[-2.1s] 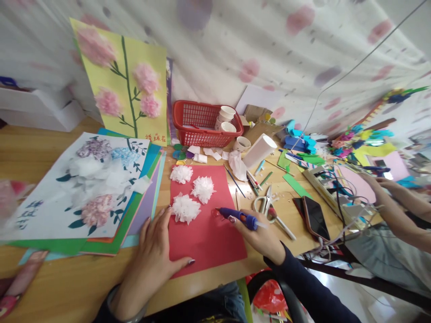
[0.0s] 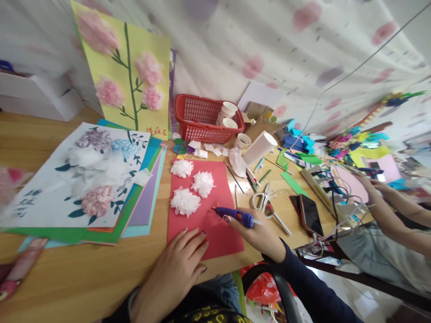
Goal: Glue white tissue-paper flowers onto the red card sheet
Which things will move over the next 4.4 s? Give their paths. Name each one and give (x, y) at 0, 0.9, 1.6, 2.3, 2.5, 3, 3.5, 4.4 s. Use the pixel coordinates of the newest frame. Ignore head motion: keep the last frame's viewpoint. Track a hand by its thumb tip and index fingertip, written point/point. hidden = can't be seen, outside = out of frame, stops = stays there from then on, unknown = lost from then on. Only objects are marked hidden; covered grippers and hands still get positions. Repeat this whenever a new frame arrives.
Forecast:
blue hot glue gun: (237, 216) (239, 222) (244, 218) (248, 216) (243, 215) (244, 216) (245, 216) (239, 212)
left hand: (203, 260)/(211, 243) (200, 256)/(212, 248) (231, 280)/(234, 243) (229, 280)/(233, 244) (229, 280)/(234, 248) (225, 276)/(235, 249) (226, 275)/(236, 249) (230, 277)/(236, 248)
right hand: (225, 216)/(232, 227) (227, 223)/(238, 235) (233, 216)/(237, 225) (233, 215)/(235, 224) (232, 216)/(234, 223) (232, 220)/(243, 231) (231, 217)/(239, 228) (224, 212)/(228, 222)

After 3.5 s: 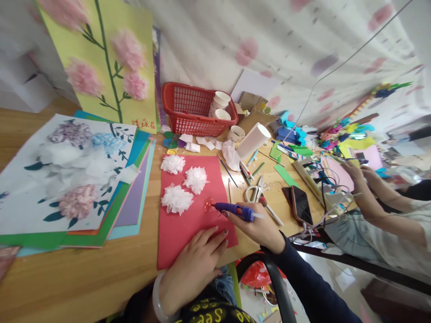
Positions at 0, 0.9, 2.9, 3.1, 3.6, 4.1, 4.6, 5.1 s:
blue hot glue gun: (238, 211) (232, 206) (234, 200) (238, 203) (238, 207) stops
left hand: (220, 268)/(230, 243) (223, 270)/(230, 241) (222, 271)/(229, 242) (222, 271)/(229, 242) (223, 271)/(230, 243) (223, 270)/(230, 242) (223, 271)/(231, 243) (223, 269)/(234, 253)
right hand: (224, 213)/(232, 223) (217, 207)/(221, 217) (224, 201)/(230, 212) (224, 204)/(238, 216) (225, 207)/(225, 213) unknown

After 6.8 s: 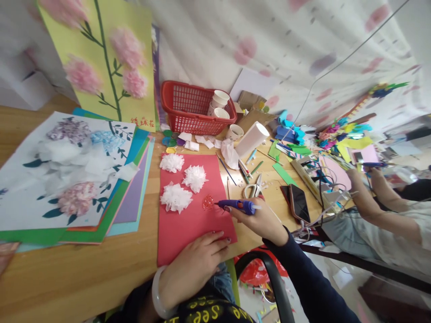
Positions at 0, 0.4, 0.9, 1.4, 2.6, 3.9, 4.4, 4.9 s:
blue hot glue gun: (240, 206) (240, 207) (238, 202) (239, 198) (240, 204) (233, 202) (229, 200) (227, 198)
right hand: (226, 208)/(221, 208) (226, 207)/(223, 209) (226, 205)/(227, 212) (226, 200)/(227, 207) (226, 204)/(226, 210) (220, 207)/(232, 217) (215, 202)/(220, 210) (214, 200)/(219, 207)

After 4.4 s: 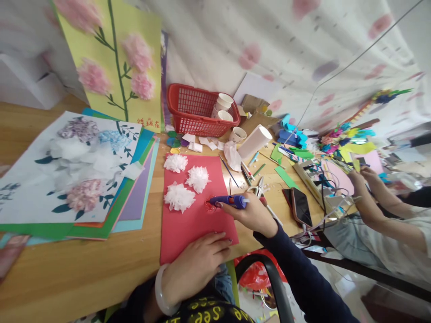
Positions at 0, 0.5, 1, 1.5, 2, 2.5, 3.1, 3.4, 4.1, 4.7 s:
blue hot glue gun: (232, 201) (230, 199) (235, 198) (241, 203) (240, 212) (236, 212) (234, 211) (241, 211) (231, 200) (233, 198)
right hand: (218, 203)/(222, 211) (217, 201)/(222, 208) (222, 199)/(225, 205) (228, 205)/(227, 210) (225, 213)/(239, 226) (222, 213)/(239, 227) (220, 214)/(229, 223) (226, 213)/(241, 225) (218, 202)/(228, 211) (217, 199)/(231, 211)

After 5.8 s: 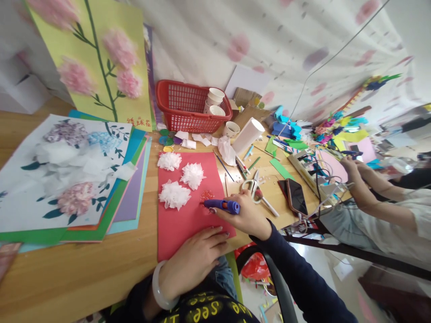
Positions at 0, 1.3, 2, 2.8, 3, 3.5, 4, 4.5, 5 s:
blue hot glue gun: (225, 206) hidden (286, 185) stops
flat wooden stick: (227, 185) (227, 185) (231, 183) (251, 169) (244, 157) (227, 164) (226, 168) (228, 167) (245, 176)
small white tissue-paper piece: hidden hidden hidden hidden hidden hidden hidden (115, 163) (214, 185)
left hand: (220, 259)/(236, 246) (171, 241)/(178, 231) (171, 244)/(182, 236) (118, 172)/(116, 177) (113, 170)/(114, 172) (113, 175)/(113, 168) (113, 171)/(109, 174) (115, 164)/(110, 166) (215, 178)/(209, 179)

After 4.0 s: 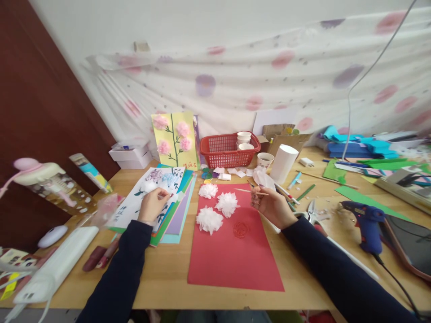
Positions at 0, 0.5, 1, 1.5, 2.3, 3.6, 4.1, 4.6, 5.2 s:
flat wooden stick: (253, 192) (257, 192) (280, 201) (264, 201) (259, 204) (269, 194) (266, 195) (273, 210) (267, 213)
small white tissue-paper piece: hidden (171, 188) (244, 210) (243, 218) (244, 221) (243, 219) (243, 219) (243, 219) hidden
small white tissue-paper piece: hidden hidden hidden hidden hidden hidden (175, 197) (214, 203) (240, 222)
left hand: (170, 196)/(167, 198) (170, 188)/(168, 190) (243, 203)/(238, 203) (239, 210)/(239, 210) (237, 212)/(240, 211) (153, 169)/(152, 170) (171, 192)/(171, 194) (211, 199)/(206, 198) (239, 215)/(242, 213)
right hand: (259, 188)/(256, 193) (261, 183)/(255, 189) (285, 175)/(277, 198) (260, 188)/(255, 208) (248, 194)/(250, 213) (260, 186)/(258, 196) (258, 187)/(257, 196) (262, 202)/(261, 220) (256, 206)/(254, 221)

